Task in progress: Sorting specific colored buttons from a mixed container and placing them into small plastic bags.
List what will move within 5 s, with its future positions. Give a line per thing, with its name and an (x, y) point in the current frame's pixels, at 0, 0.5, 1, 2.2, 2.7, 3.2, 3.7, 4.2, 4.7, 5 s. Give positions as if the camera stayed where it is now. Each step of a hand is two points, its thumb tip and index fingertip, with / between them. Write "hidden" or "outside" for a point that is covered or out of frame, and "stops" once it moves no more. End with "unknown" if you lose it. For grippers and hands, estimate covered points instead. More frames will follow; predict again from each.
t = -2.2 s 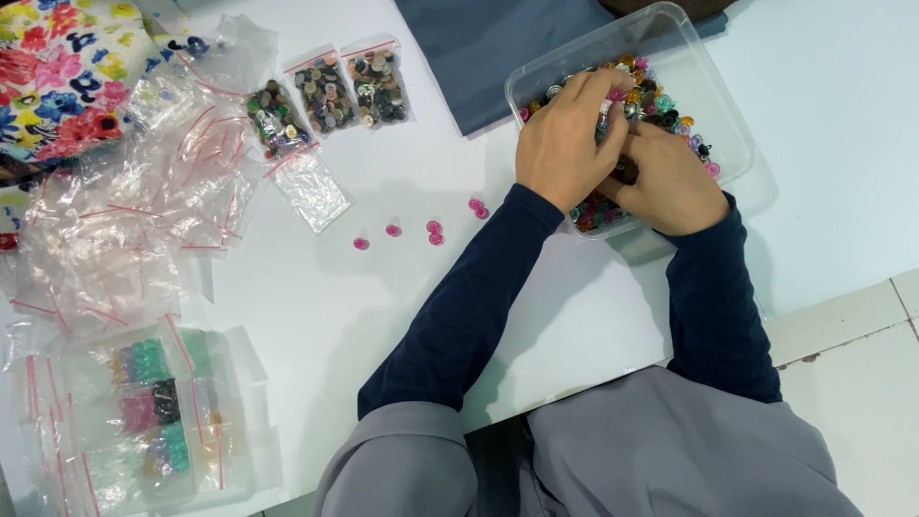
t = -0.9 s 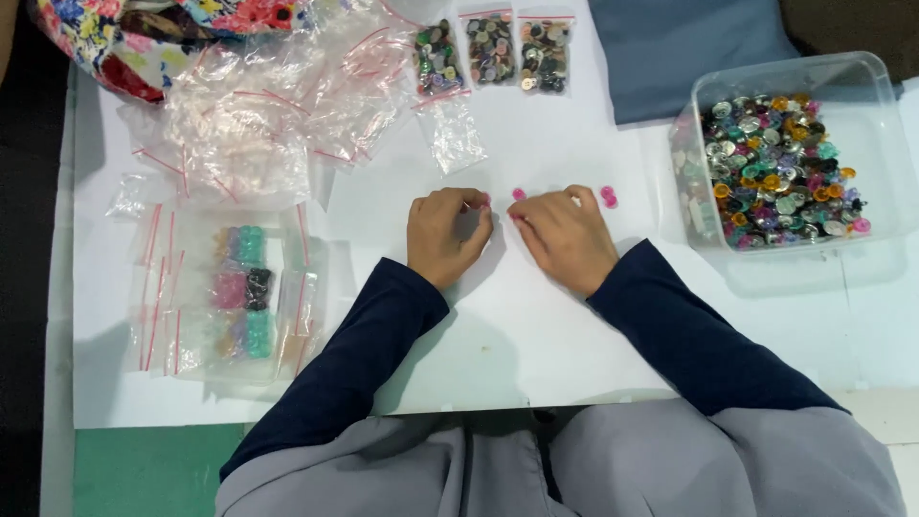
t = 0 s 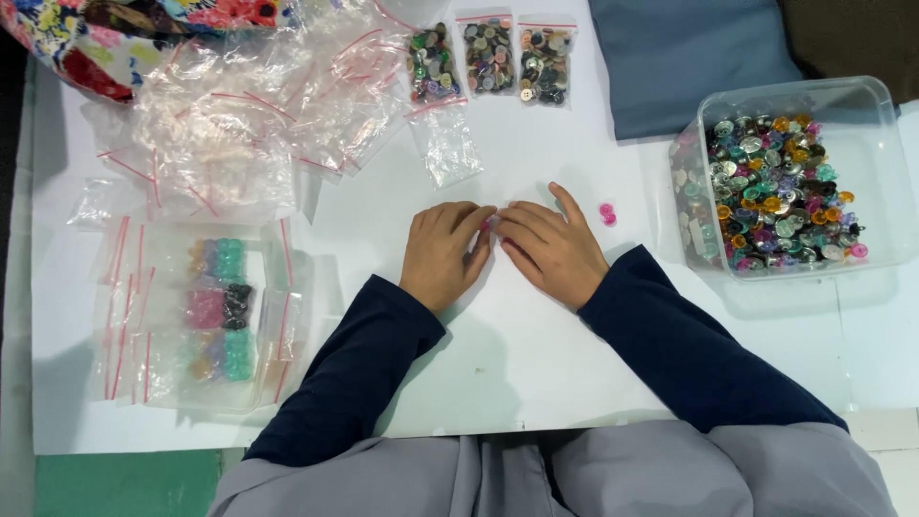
left hand: (485, 235)/(493, 210) (484, 239)/(488, 220) (483, 244)/(486, 235) (506, 241)/(505, 209) (737, 248)/(759, 209) (716, 239)/(734, 184) (720, 201)/(736, 182) (734, 216)/(754, 190) (733, 259)/(716, 190) (707, 229)/(705, 211)
right hand: (502, 243)/(498, 228) (502, 241)/(511, 214) (516, 237)/(512, 231) (657, 210)/(676, 180) (744, 243)/(740, 155) (737, 236)/(736, 175) (782, 188)/(784, 170) (802, 197)/(794, 159) (805, 181)/(784, 144) (764, 179)/(739, 156)

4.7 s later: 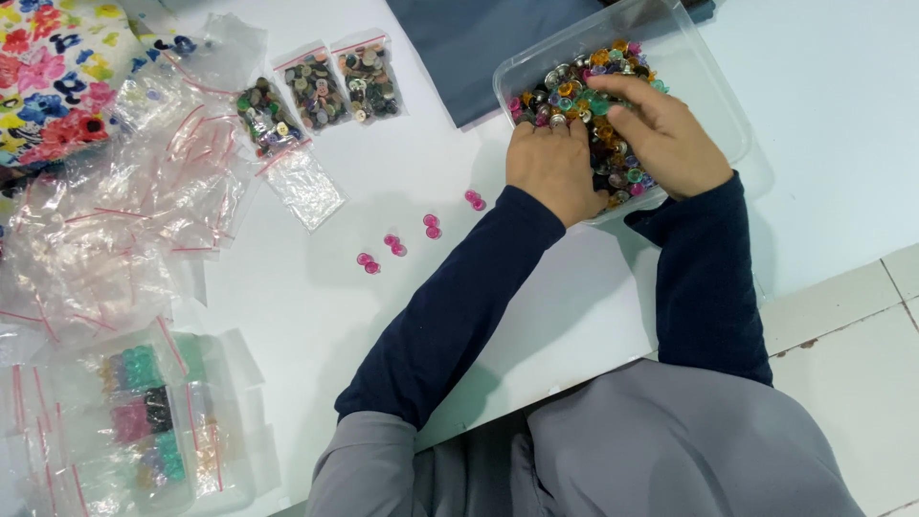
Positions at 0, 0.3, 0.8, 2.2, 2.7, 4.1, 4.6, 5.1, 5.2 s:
left hand: (611, 196)/(573, 138) (580, 176)/(575, 159) (587, 171)/(571, 176) (595, 147)/(591, 127) (595, 141)/(597, 104) (616, 148)/(594, 153) (400, 182)/(382, 145) (364, 275)/(350, 269) (362, 288)/(340, 279)
right hand: (615, 108)/(589, 80) (582, 119)/(566, 103) (578, 116)/(582, 146) (643, 99)/(594, 104) (622, 121)/(585, 98) (632, 104)/(595, 119) (424, 56)/(418, 85) (304, 264)/(341, 264) (305, 266)/(338, 265)

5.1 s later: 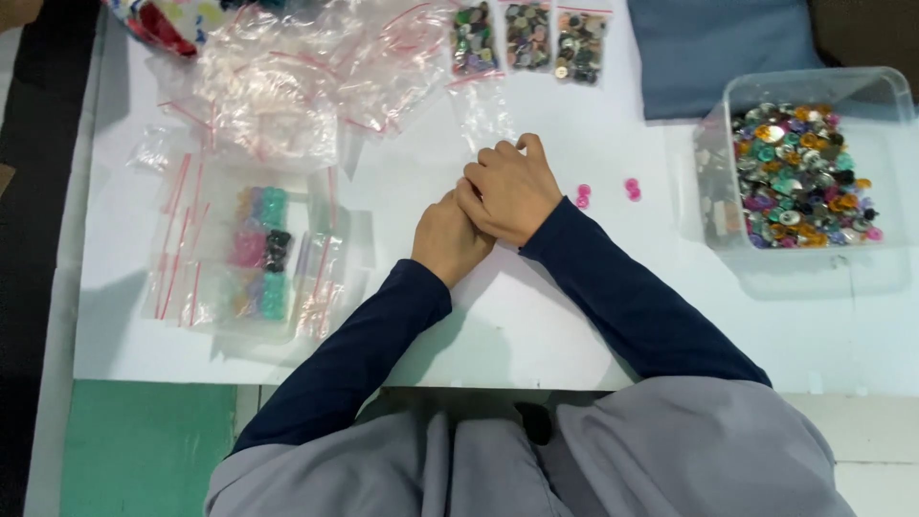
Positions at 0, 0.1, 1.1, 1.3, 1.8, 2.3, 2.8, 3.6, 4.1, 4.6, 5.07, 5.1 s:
small clear zip bag: (482, 112) (482, 112) (482, 112) (482, 112) (482, 116) (504, 133) (476, 136) (461, 210) (456, 211) (449, 195) (440, 190) (437, 187)
left hand: (494, 217)/(481, 206) (485, 227)/(468, 211) (467, 214)/(463, 194) (466, 215)/(463, 191) (483, 212)/(457, 176) (436, 173)/(433, 138) (456, 156)/(456, 162) (460, 160)/(469, 162) (468, 172)/(453, 172) (441, 145)/(495, 167) (428, 137)/(461, 164) (423, 136)/(455, 158)
right hand: (462, 181)/(484, 197) (462, 183)/(482, 197) (474, 193)/(490, 186) (473, 192)/(488, 187) (494, 148)/(495, 107) (531, 117)/(523, 132) (525, 130)/(516, 117) (471, 176)/(479, 153) (472, 175)/(477, 169) (473, 163)/(478, 165) (472, 151)/(475, 147) (474, 145)/(476, 138)

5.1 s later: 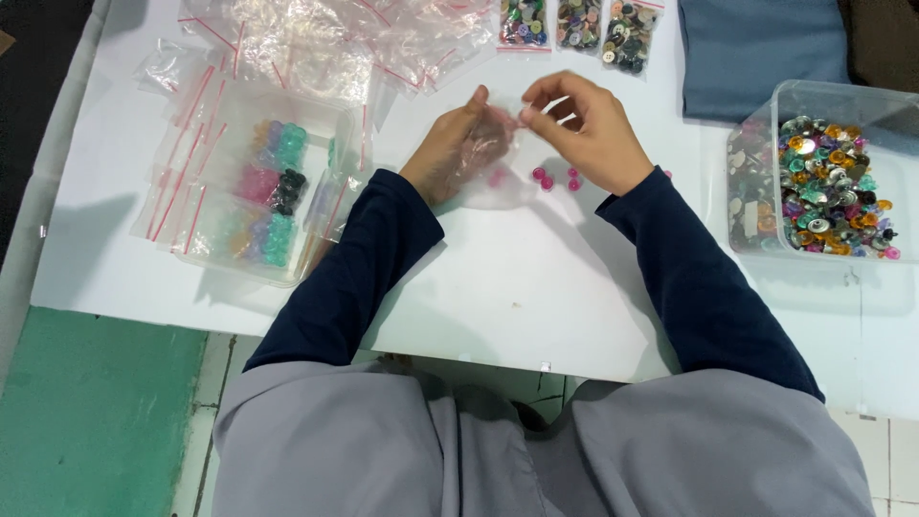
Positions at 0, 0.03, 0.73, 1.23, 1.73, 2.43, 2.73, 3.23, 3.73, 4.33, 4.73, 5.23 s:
small clear zip bag: (482, 146) (479, 143) (468, 129) (502, 155) (490, 143) (499, 144) (517, 171) (517, 171) (510, 151) (508, 147) (524, 180) (513, 166)
small bunch of pink buttons: (497, 177) (497, 177) (508, 168) (543, 114) (491, 178) (495, 180) (503, 199) (506, 200) hidden hidden hidden hidden
small bunch of pink buttons: (543, 178) (543, 178) (543, 178) (543, 178) (543, 178) (566, 128) (556, 128) (534, 141) (508, 187) hidden hidden hidden
pair of pink buttons: (573, 178) (573, 178) (573, 178) (573, 178) (573, 178) (573, 178) (573, 178) (573, 178) (573, 178) (566, 181) (577, 114) (521, 170)
left hand: (481, 87)/(506, 125) (476, 85)/(501, 118) (448, 67)/(474, 87) (509, 108)/(531, 133) (478, 79)/(512, 103) (484, 87)/(519, 104) (515, 114)/(534, 131) (523, 124)/(541, 136) (502, 94)/(527, 122) (495, 82)/(524, 107) (525, 121)/(540, 128) (522, 111)/(538, 128)
right hand: (528, 107)/(529, 105) (531, 100)/(531, 97) (505, 176)/(498, 172) (543, 120)/(536, 105) (560, 109)/(560, 95) (575, 134)/(560, 125) (558, 129)/(544, 126) (554, 133)/(537, 133) (564, 109)/(562, 117) (567, 185)/(554, 182) (558, 117)/(559, 106) (541, 122)/(541, 143)

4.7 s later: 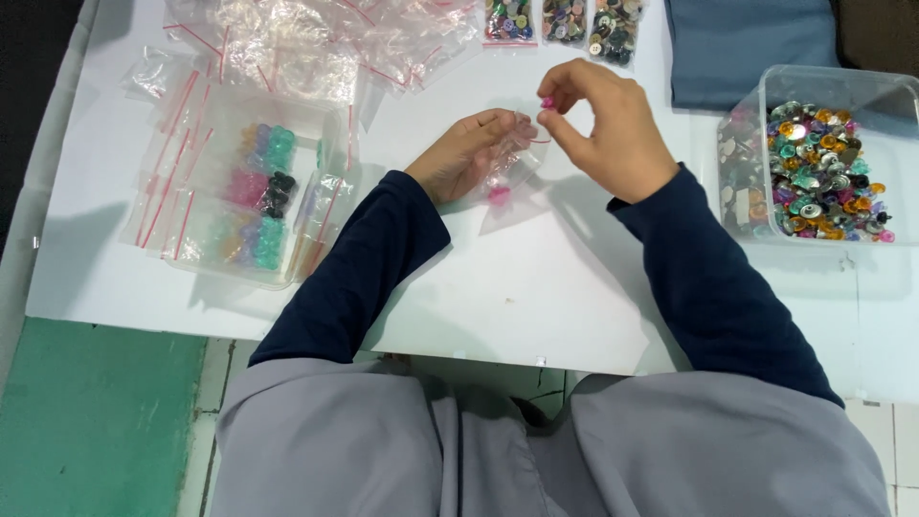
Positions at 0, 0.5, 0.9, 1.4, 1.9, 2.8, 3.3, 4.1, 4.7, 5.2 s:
small clear zip bag: (513, 175) (500, 161) (501, 152) (525, 161) (569, 180) (562, 166) (561, 169) (562, 167) (558, 142) (560, 129)
pair of pink buttons: (549, 103) (501, 164) hidden hidden hidden hidden hidden hidden hidden hidden
left hand: (511, 116)/(527, 123) (507, 106)/(525, 123) (496, 88)/(519, 118) (525, 103)/(553, 131) (589, 133)/(596, 161) (565, 106)/(587, 138) (569, 112)/(586, 141) (566, 109)/(591, 138) (552, 102)/(555, 105) (545, 148)/(542, 149)
right hand: (543, 110)/(543, 100) (526, 116)/(527, 137) (573, 160)/(583, 131) (592, 170)/(584, 158) (601, 154)/(595, 141) (649, 178)/(636, 183) (606, 136)/(605, 129) (597, 122)/(592, 110) (562, 159)/(567, 154) (561, 172)/(563, 160)

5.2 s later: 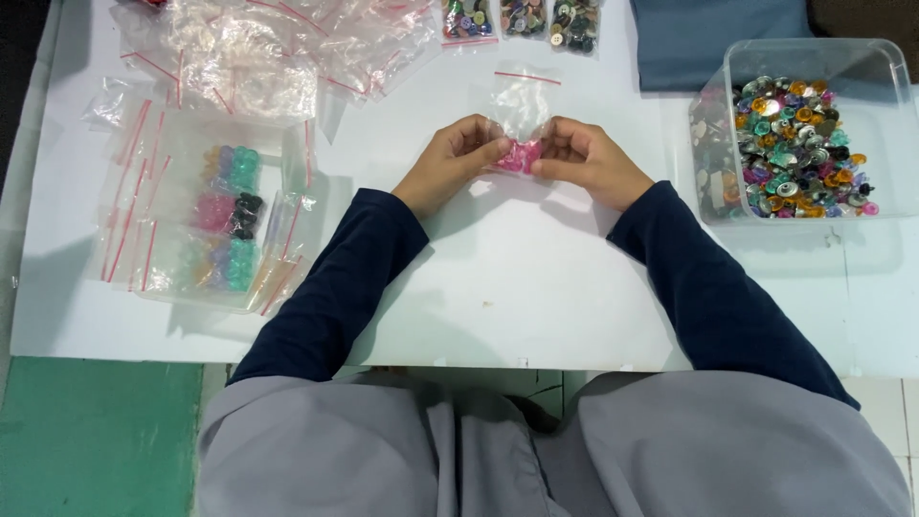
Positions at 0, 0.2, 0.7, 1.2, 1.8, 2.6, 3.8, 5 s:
left hand: (508, 144)/(507, 145) (515, 155)/(509, 145) (516, 171)/(518, 154) (511, 169)/(511, 168) (522, 180)/(516, 160) (513, 174)/(516, 163) (520, 172)/(511, 157) (517, 163)/(511, 155)

